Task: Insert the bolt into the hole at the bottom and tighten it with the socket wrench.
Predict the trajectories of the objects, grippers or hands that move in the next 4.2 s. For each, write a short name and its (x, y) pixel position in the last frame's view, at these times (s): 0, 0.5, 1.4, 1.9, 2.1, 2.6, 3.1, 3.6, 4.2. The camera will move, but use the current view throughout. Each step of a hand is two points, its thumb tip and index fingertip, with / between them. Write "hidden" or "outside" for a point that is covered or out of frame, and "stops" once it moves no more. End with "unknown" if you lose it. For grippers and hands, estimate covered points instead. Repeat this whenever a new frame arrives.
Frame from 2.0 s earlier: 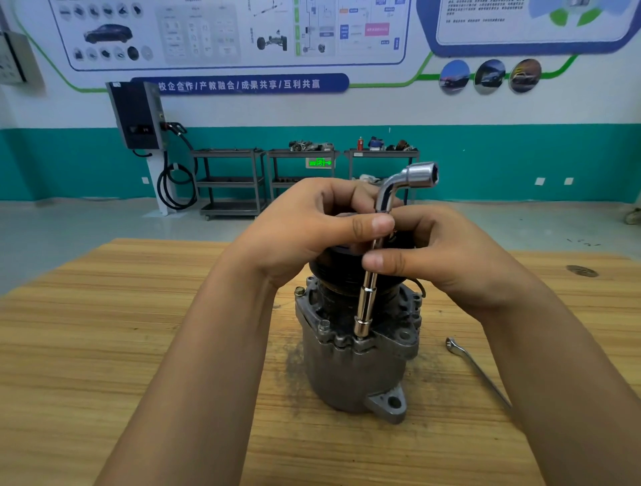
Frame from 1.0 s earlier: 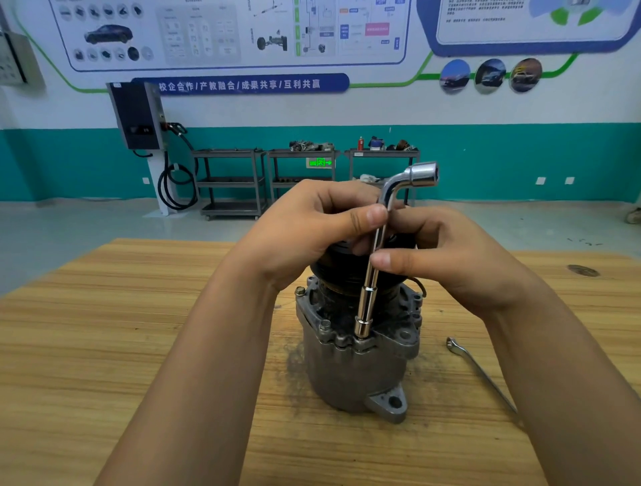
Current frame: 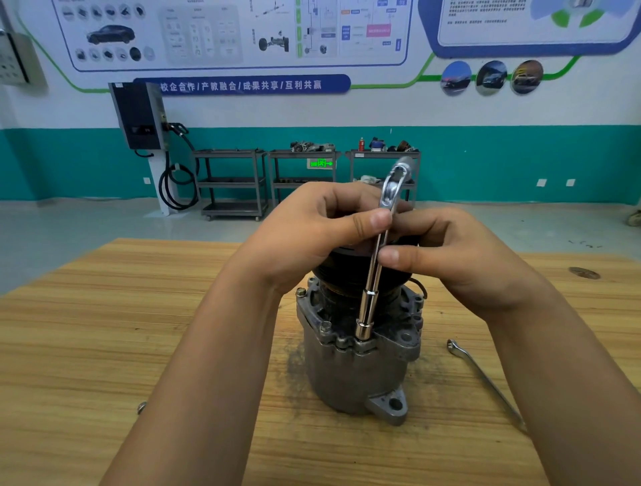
left hand: (392, 220)/(385, 237) (399, 226)/(379, 228) (390, 217)/(387, 223) (394, 207)/(383, 210) (403, 219)/(380, 221) (386, 204)/(404, 217) (431, 164)/(371, 217) (406, 194)/(426, 179) (379, 155)/(381, 151)
right hand: (375, 258)/(351, 236) (357, 264)/(361, 249) (356, 264)/(345, 240) (363, 261)/(358, 249) (354, 266)/(361, 252) (371, 254)/(352, 244) (360, 261)/(378, 254) (357, 257)/(342, 240) (350, 271)/(374, 261)

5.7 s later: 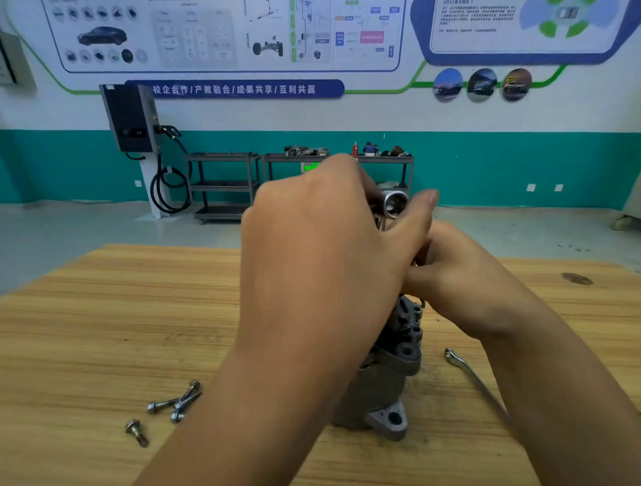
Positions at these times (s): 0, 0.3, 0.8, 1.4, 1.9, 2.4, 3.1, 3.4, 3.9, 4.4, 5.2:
L-shaped chrome socket wrench: (389, 215) (372, 268) (369, 263) (361, 264) (378, 254) (388, 241) (409, 235) (420, 232) (427, 227) (413, 227) (402, 237)
gray metal compressor with black pulley: (386, 356) (386, 356) (386, 356) (386, 356) (363, 335) (367, 324) (376, 325) stops
silver hex bolt: (178, 417) (178, 417) (178, 417) (178, 417) (178, 417) (191, 417) (208, 418) (300, 358) (387, 325) (395, 324) (393, 337)
left hand: (462, 174)/(400, 192) (413, 180)/(395, 200) (348, 166)/(371, 175) (326, 218)/(316, 206) (384, 388)/(297, 282) (319, 358)/(315, 305) (217, 403)/(218, 406) (294, 344)/(303, 352) (381, 323)/(392, 307) (389, 322)/(403, 300) (398, 336)/(399, 303)
right hand: (358, 274)/(348, 267) (355, 273)/(346, 253) (357, 271)/(345, 262) (345, 266)/(340, 266) (371, 244)/(358, 247) (381, 233)/(365, 231) (401, 226)/(383, 224) (414, 223)/(389, 218) (423, 221)/(396, 207) (401, 218)/(398, 200) (392, 223)/(387, 209)

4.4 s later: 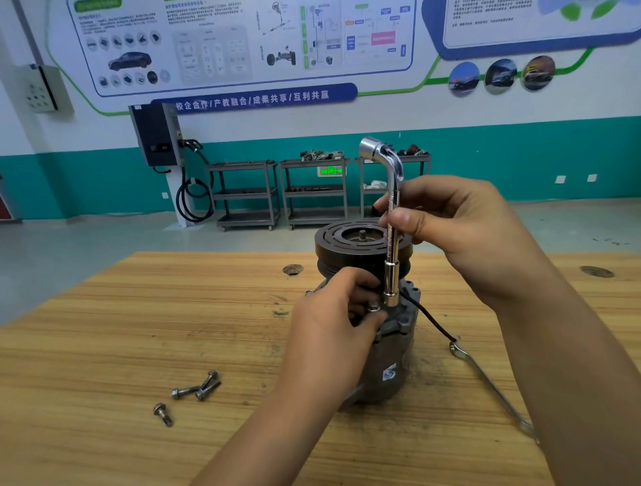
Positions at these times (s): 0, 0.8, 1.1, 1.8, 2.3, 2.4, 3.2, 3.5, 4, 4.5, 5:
L-shaped chrome socket wrench: (393, 222) (384, 232) (381, 238) (379, 240) (378, 244) (379, 244) (372, 243) (378, 244) (379, 248) stops
silver hex bolt: (374, 309) (374, 321) (372, 324) (370, 326) (372, 327) (372, 327) (374, 328) (374, 328) (374, 328) (374, 328) hidden
left hand: (382, 312)/(390, 289) (391, 325)/(386, 293) (392, 326)/(379, 292) (391, 325)/(379, 300) (377, 313)/(383, 292) (372, 309)/(382, 293) (384, 187)/(372, 188) (381, 185)/(399, 181) (399, 208)/(388, 198) (389, 208)/(391, 203) (397, 212)/(390, 198)
right hand: (382, 215)/(377, 199) (376, 220)/(368, 207) (377, 224)/(364, 213) (370, 241)/(370, 219) (372, 240)/(357, 226) (369, 238)/(358, 229) (360, 245)/(355, 226) (368, 241)/(354, 224) (354, 248)/(350, 215) (367, 247)/(352, 225) (361, 255)/(355, 231)

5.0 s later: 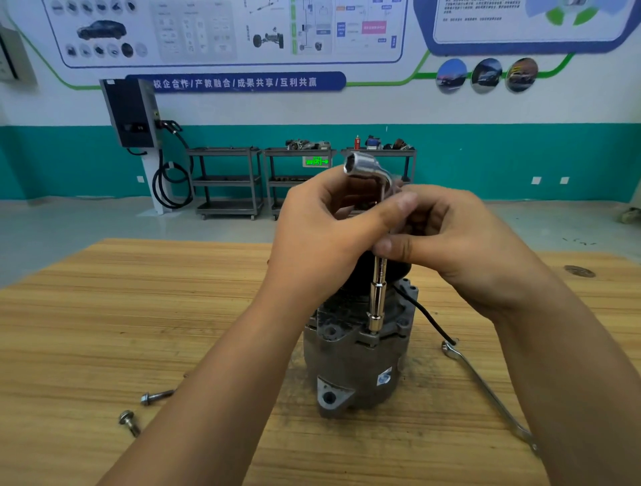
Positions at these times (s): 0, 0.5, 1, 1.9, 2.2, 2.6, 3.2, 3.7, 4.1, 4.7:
L-shaped chrome socket wrench: (382, 246) (383, 242) (384, 247) (386, 249) (387, 245) (386, 246) (386, 245) (387, 244) (382, 265) (383, 250)
left hand: (406, 203)/(400, 187) (388, 196)/(414, 196) (409, 210)/(399, 203) (423, 208)/(401, 199) (406, 191)/(409, 194) (377, 188)/(407, 187) (396, 191)/(409, 183) (418, 178)/(409, 183) (419, 198)/(400, 187) (402, 188)/(397, 178)
right hand: (365, 252)/(357, 223) (390, 251)/(362, 218) (374, 258)/(366, 226) (380, 251)/(366, 227) (367, 262)/(358, 218) (379, 250)/(377, 234) (378, 247)/(357, 232) (374, 258)/(366, 229) (362, 241)/(359, 220) (373, 249)/(367, 230)

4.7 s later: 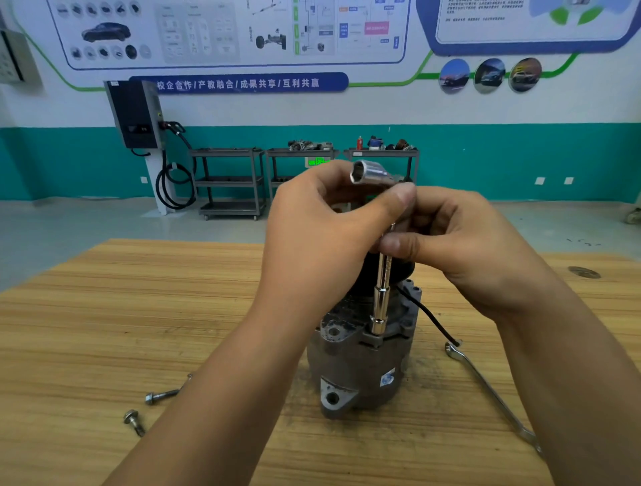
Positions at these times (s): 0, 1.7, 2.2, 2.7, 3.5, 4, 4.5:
L-shaped chrome socket wrench: (387, 251) (385, 296) (389, 299) (382, 267) (372, 225) (384, 260) (430, 174)
left hand: (406, 188)/(401, 179) (435, 153)/(430, 167) (461, 169)/(484, 175) (468, 127)/(443, 198) (336, 144)/(393, 179) (383, 127)/(411, 189) (429, 148)/(445, 187)
right hand: (376, 249)/(371, 230) (376, 252)/(373, 244) (369, 249)/(359, 238) (372, 247)/(371, 258) (385, 248)/(364, 246) (408, 224)/(388, 238) (412, 206)/(393, 226)

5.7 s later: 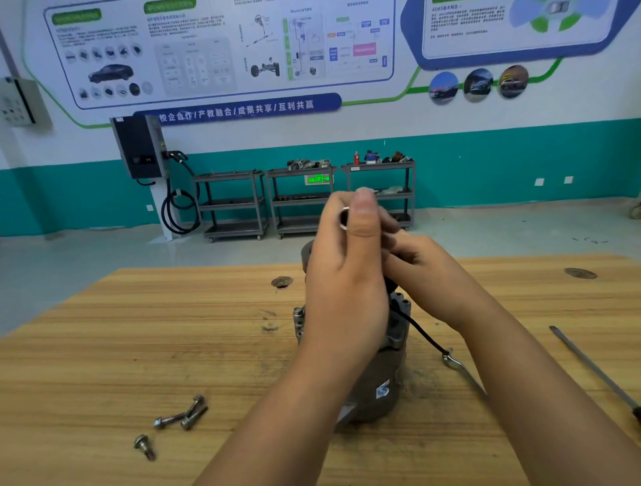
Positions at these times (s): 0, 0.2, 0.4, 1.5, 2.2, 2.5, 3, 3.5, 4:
L-shaped chrome socket wrench: (346, 218) (348, 220) (368, 338) (399, 198) (364, 282) (365, 303) (367, 342) (337, 213) (368, 289)
left hand: (370, 193)/(393, 227) (367, 184)/(393, 222) (350, 170)/(385, 228) (385, 171)/(391, 213) (378, 163)/(379, 239) (388, 188)/(415, 216) (384, 190)/(374, 236) (351, 167)/(384, 213) (326, 167)/(367, 233)
right hand: (355, 246)/(340, 262) (353, 247)/(336, 257) (363, 254)/(347, 269) (366, 254)/(344, 266) (356, 251)/(352, 272) (356, 251)/(340, 263) (355, 253)/(341, 259) (360, 253)/(349, 261) (364, 251)/(349, 257)

